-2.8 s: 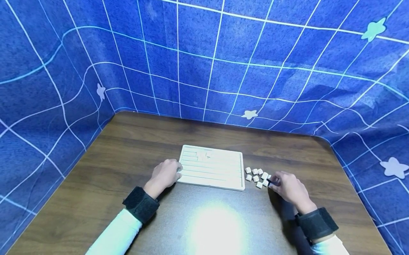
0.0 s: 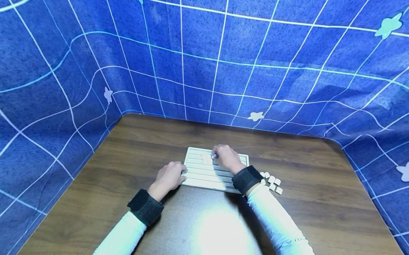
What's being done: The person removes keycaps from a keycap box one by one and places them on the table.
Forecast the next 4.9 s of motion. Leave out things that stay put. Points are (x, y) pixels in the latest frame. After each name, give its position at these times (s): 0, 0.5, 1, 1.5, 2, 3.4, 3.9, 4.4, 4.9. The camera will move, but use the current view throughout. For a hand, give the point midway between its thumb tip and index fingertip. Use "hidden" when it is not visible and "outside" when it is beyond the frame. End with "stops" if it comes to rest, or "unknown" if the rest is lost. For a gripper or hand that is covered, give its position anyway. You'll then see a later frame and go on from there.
small white keycap: (213, 157) (214, 157) (215, 156) (228, 157) (247, 163) (274, 174) stops
right hand: (209, 157) (209, 158) (211, 157) (224, 159) (244, 164) (273, 175) (271, 175) (266, 170) (246, 160)

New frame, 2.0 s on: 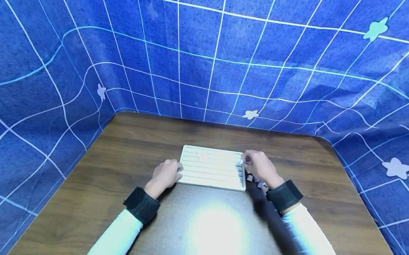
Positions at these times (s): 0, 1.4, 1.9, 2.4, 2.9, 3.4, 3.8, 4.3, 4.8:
small white keycap: (243, 161) (269, 171) stops
right hand: (239, 162) (267, 172) (265, 172) (261, 167) (241, 157) (214, 156) (203, 158) stops

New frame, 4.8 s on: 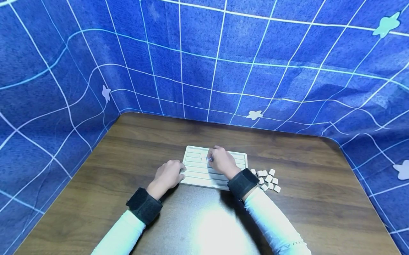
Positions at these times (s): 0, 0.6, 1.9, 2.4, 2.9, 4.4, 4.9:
small white keycap: (209, 159) (209, 159) (254, 162) (255, 165) stops
right hand: (205, 161) (206, 161) (251, 162) (253, 165) (250, 163) (203, 155) (203, 156)

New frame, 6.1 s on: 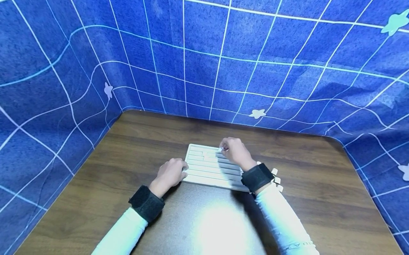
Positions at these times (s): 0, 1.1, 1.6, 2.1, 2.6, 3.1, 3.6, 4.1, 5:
small white keycap: (220, 149) (257, 159) (265, 163) stops
right hand: (218, 150) (256, 159) (262, 163) (262, 164) (261, 161) (241, 154) (210, 157) (203, 160) (203, 160)

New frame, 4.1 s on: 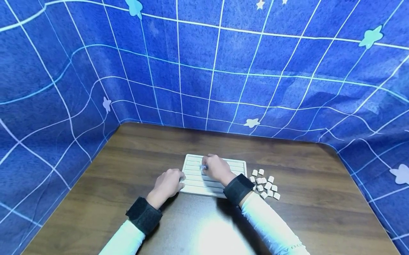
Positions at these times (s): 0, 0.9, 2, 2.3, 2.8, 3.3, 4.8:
small white keycap: (204, 167) (203, 168) (202, 167) (208, 168) (225, 175) (242, 183) (253, 193)
right hand: (200, 168) (200, 169) (201, 168) (207, 169) (224, 176) (239, 184) (251, 191)

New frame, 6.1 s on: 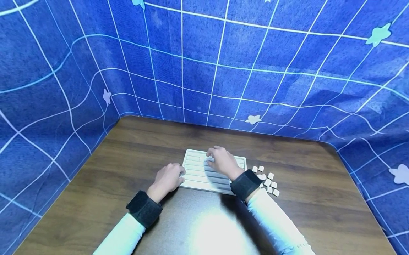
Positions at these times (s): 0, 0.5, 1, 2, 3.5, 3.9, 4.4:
small white keycap: (201, 158) (200, 157) (200, 158) (205, 159) (259, 189) (261, 192) (262, 192)
right hand: (204, 160) (195, 158) (196, 161) (201, 160) (250, 190) (253, 193) (254, 193)

